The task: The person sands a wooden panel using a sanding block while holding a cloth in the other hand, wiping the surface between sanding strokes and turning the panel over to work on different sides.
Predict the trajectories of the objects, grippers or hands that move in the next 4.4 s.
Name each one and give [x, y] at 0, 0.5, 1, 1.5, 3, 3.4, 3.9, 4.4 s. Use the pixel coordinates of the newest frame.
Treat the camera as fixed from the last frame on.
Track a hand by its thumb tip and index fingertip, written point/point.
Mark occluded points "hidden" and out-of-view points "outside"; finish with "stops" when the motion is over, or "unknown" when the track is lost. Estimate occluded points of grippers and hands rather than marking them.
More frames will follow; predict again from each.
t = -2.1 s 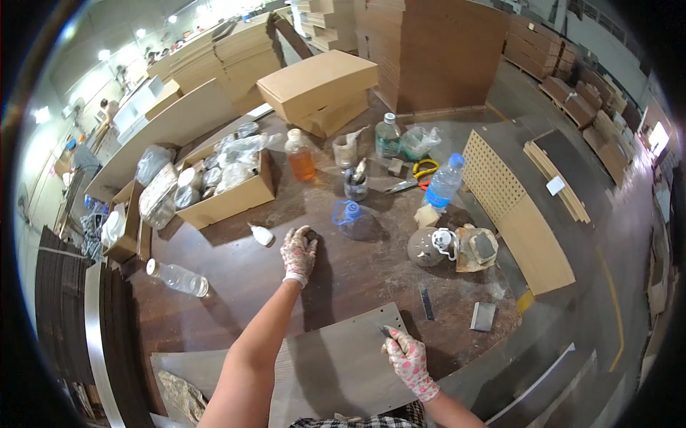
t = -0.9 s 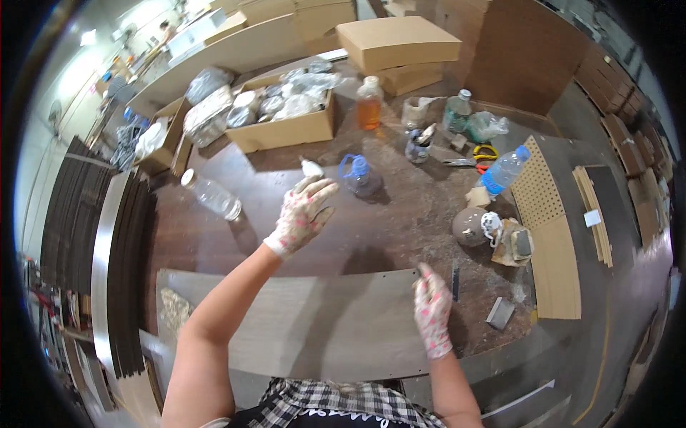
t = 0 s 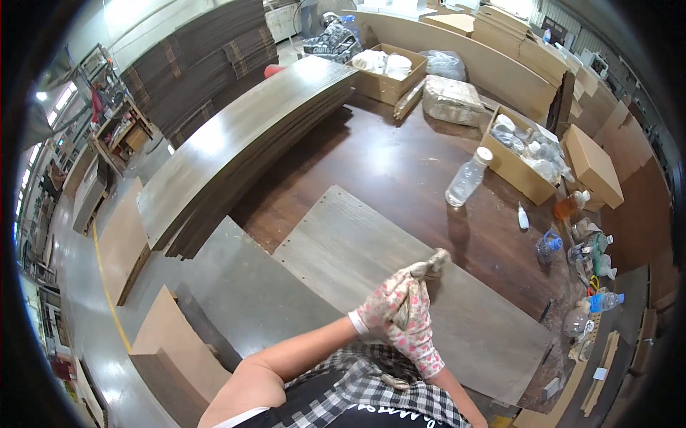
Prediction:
stained beige cloth: [427, 270] [513, 334] [526, 364] [445, 300] [393, 285] [361, 270] [360, 293] [354, 256]
yellow and grey sanding block: [588, 327] [588, 327] [588, 327] hidden [526, 292] [374, 221] [301, 245] [297, 264]
left hand: [414, 299]/[423, 276] [293, 221]/[293, 208] [292, 221]/[296, 218] [423, 330]/[441, 291] [371, 293]/[389, 268] [368, 301]/[383, 272] [380, 298]/[393, 280] [372, 291]/[389, 276]
right hand: [386, 317]/[410, 284] [501, 359]/[509, 347] [528, 374]/[540, 362] [427, 323]/[431, 307] [535, 296]/[533, 285] [371, 226]/[371, 203] [299, 248]/[292, 226] [292, 268]/[289, 244]

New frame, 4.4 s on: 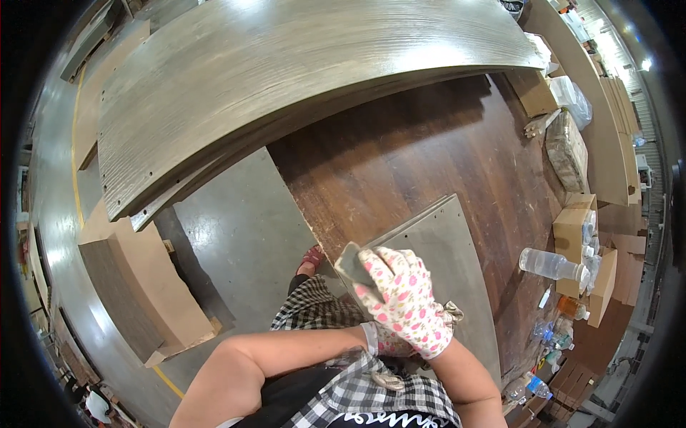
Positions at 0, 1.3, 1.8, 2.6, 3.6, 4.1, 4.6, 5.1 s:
stained beige cloth: [448, 318] [433, 335] [413, 340] [423, 328] [412, 280] [428, 226] [429, 214] [340, 244]
yellow and grey sanding block: [355, 266] [450, 204] [341, 259] [376, 234] [487, 243] [473, 245] [472, 245] [478, 242]
left hand: [429, 338]/[448, 325] [416, 340]/[446, 330] [393, 329]/[423, 316] [399, 335]/[436, 319] [393, 297]/[405, 268] [422, 243]/[433, 208] [427, 237]/[439, 199] [332, 267]/[345, 243]
right hand: [360, 289]/[366, 252] [448, 216]/[460, 194] [352, 267]/[339, 244] [385, 232]/[372, 215] [471, 245]/[484, 228] [463, 253]/[480, 239] [464, 257]/[480, 240] [471, 253]/[488, 237]

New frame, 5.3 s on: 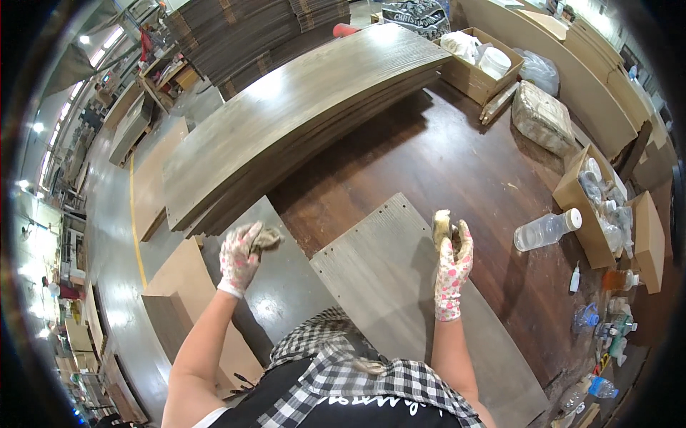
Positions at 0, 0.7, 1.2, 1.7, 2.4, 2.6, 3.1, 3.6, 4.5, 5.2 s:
stained beige cloth: [264, 240] [383, 300] [389, 316] [394, 324] [383, 311] [389, 297] [362, 187] [352, 239] [366, 268] [397, 208]
yellow and grey sanding block: [444, 229] [426, 231] [352, 225] [340, 234] [355, 235] [435, 257] [436, 277] stops
left hand: [261, 249]/[268, 232] [362, 312]/[377, 291] [378, 325]/[394, 308] [380, 330]/[396, 317] [365, 323]/[378, 304] [380, 304]/[390, 283] [379, 187]/[375, 179] [354, 240]/[359, 230] [366, 263]/[381, 249] [394, 210]/[398, 194]
right hand: [443, 242]/[460, 224] [427, 241]/[436, 224] [354, 239]/[355, 215] [345, 247]/[344, 220] [362, 253]/[370, 229] [435, 270]/[446, 253] [438, 290]/[452, 271] [437, 289]/[453, 269] [446, 289]/[461, 270] [441, 291]/[460, 273]

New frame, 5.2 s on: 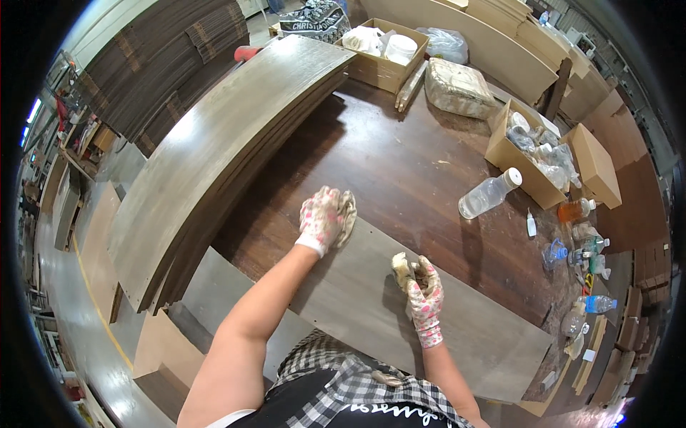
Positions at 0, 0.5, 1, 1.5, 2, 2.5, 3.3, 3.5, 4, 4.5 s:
stained beige cloth: [343, 217] [389, 305] [377, 317] [380, 315] [380, 322] [341, 299] [323, 228] [318, 244] [281, 289] [294, 290]
yellow and grey sanding block: [405, 269] [407, 268] [335, 208] [295, 249] [280, 288] [358, 188] [366, 216] [373, 218] [376, 215] [388, 212]
left hand: [341, 220]/[340, 204] [385, 312]/[388, 298] [374, 321]/[377, 305] [377, 323]/[382, 306] [375, 320]/[384, 301] [342, 300]/[342, 283] [320, 226]/[311, 217] [320, 234]/[310, 228] [284, 280]/[274, 275] [288, 286]/[283, 280]
right hand: [411, 281]/[423, 259] [413, 278]/[422, 257] [338, 217]/[338, 197] [300, 259]/[293, 237] [290, 296]/[276, 276] [364, 199]/[372, 176] [372, 228]/[388, 205] [376, 230]/[392, 207] [380, 223]/[394, 203] [393, 220]/[402, 203]

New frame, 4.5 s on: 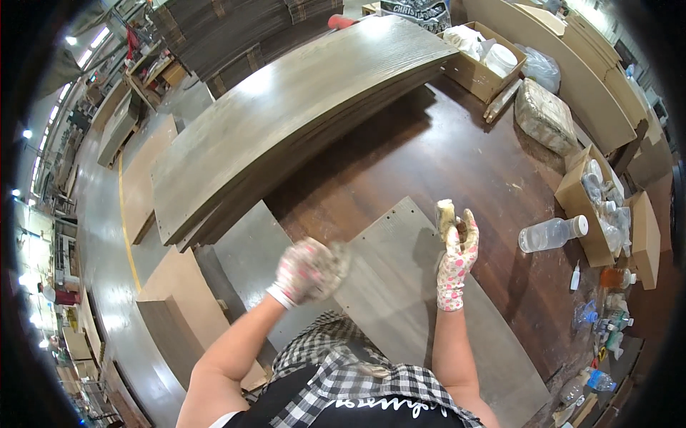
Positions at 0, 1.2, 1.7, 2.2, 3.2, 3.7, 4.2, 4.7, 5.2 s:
grey wood-grain panel: [431, 310] [453, 333] [451, 344] [452, 355] [444, 374] [425, 375] stops
stained beige cloth: [330, 270] [346, 292] [391, 237] [392, 247] [297, 324] [292, 310] [282, 319] [280, 315] [275, 317]
yellow and grey sanding block: [448, 218] [455, 313] [414, 334] [388, 383] [386, 401] [317, 389] [302, 358] [300, 379] [296, 395]
left hand: [325, 264]/[322, 256] [354, 282]/[363, 270] [393, 222]/[412, 220] [407, 237]/[416, 239] [309, 308]/[320, 308] [312, 303]/[317, 308] [298, 320]/[301, 322] [293, 316]/[296, 320] [291, 316]/[292, 319]
right hand: [451, 228]/[465, 213] [456, 326]/[471, 312] [410, 348]/[429, 339] [385, 394]/[399, 390] [385, 412]/[400, 408] [305, 388]/[325, 399] [290, 356]/[309, 367] [290, 374]/[305, 388] [286, 387]/[302, 408]

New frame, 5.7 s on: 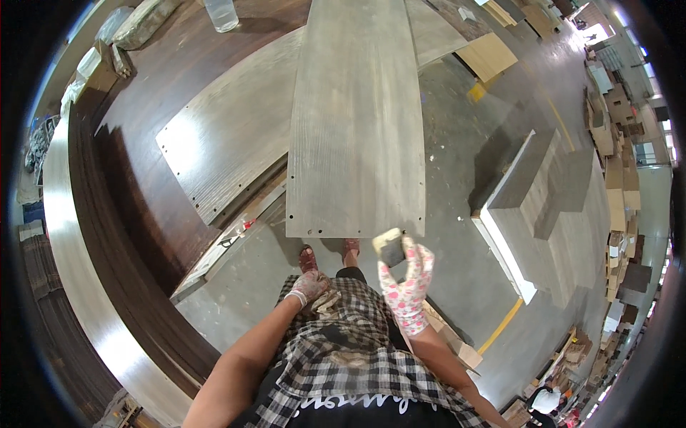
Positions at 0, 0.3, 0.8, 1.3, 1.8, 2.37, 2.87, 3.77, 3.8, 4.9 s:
yellow and grey sanding block: [390, 248] [372, 249] [312, 267] [292, 268] [319, 268] [299, 270] [409, 249] [407, 250] [413, 249] [415, 250]
left hand: [326, 282]/[324, 279] [329, 280]/[326, 279] [329, 284]/[328, 274] [324, 273]/[332, 261] [333, 279]/[333, 272] [331, 280]/[328, 271] [324, 284]/[320, 276] stops
right hand: [374, 267]/[400, 240] [358, 268]/[384, 241] [317, 278]/[331, 246] [299, 287]/[306, 255] [328, 280]/[347, 252] [306, 284]/[319, 251] [391, 264]/[423, 246] [379, 269]/[413, 250] [387, 264]/[422, 247] [403, 263]/[432, 247]

